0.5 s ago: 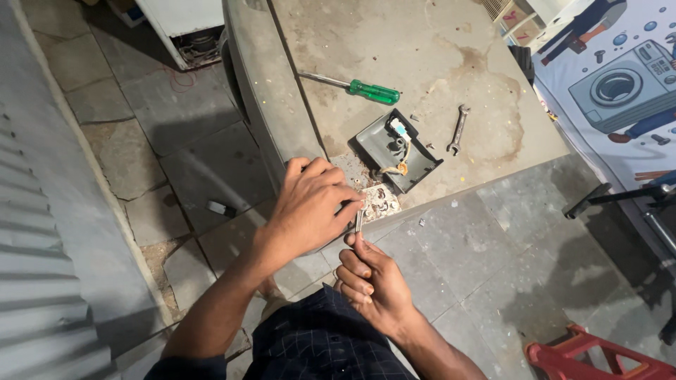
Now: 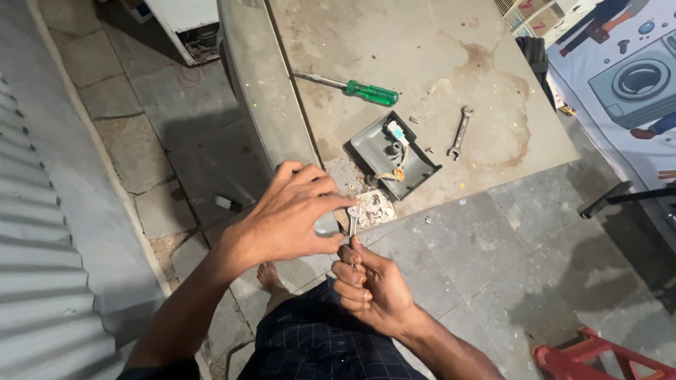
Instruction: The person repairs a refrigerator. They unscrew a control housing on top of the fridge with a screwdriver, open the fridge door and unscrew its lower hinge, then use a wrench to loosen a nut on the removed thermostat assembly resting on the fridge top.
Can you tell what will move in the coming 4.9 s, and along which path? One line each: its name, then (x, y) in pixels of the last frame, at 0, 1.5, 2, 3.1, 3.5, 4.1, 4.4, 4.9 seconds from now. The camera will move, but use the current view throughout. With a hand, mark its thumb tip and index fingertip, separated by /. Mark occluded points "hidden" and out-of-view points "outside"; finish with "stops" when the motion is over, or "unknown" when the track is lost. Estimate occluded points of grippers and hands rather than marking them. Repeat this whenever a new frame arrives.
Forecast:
small silver open-ended wrench: (352, 234) (343, 231) (334, 236) (397, 292) (354, 238) stops
left hand: (339, 239)/(351, 206) (357, 203)/(360, 194) (352, 213)/(356, 196) (329, 206)/(335, 193) (329, 191)/(332, 185) (355, 208)/(356, 198) (359, 212)/(362, 202) (347, 234)/(357, 205)
right hand: (357, 238)/(359, 263) (351, 234)/(332, 238) (345, 231)/(328, 243) (412, 283)/(398, 314) (362, 251)/(342, 248) (354, 238)/(332, 240) (364, 237)/(349, 247) (365, 234)/(368, 261)

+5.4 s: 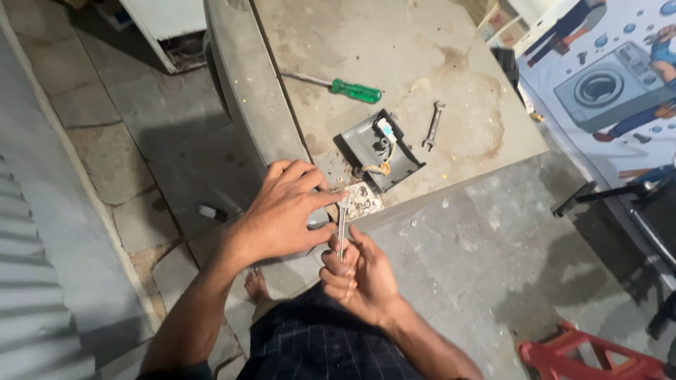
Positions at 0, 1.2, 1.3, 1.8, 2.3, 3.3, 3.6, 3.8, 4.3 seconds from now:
small silver open-ended wrench: (341, 231) (336, 239) (334, 239) (331, 235) (327, 241) (330, 242) (325, 253) (331, 246) (327, 248)
left hand: (330, 228)/(342, 198) (356, 216)/(350, 196) (357, 214)/(351, 198) (356, 205)/(351, 201) (338, 213)/(339, 205) (327, 231)/(337, 216) (328, 230)/(336, 216) (326, 233)/(337, 219) (322, 239)/(331, 224)
right hand: (350, 229)/(342, 252) (339, 236)/(316, 250) (341, 234)/(320, 249) (343, 226)/(318, 236) (339, 234)/(327, 251) (327, 255)/(326, 268) (337, 243)/(314, 265) (333, 245)/(325, 271) (326, 255)/(322, 281)

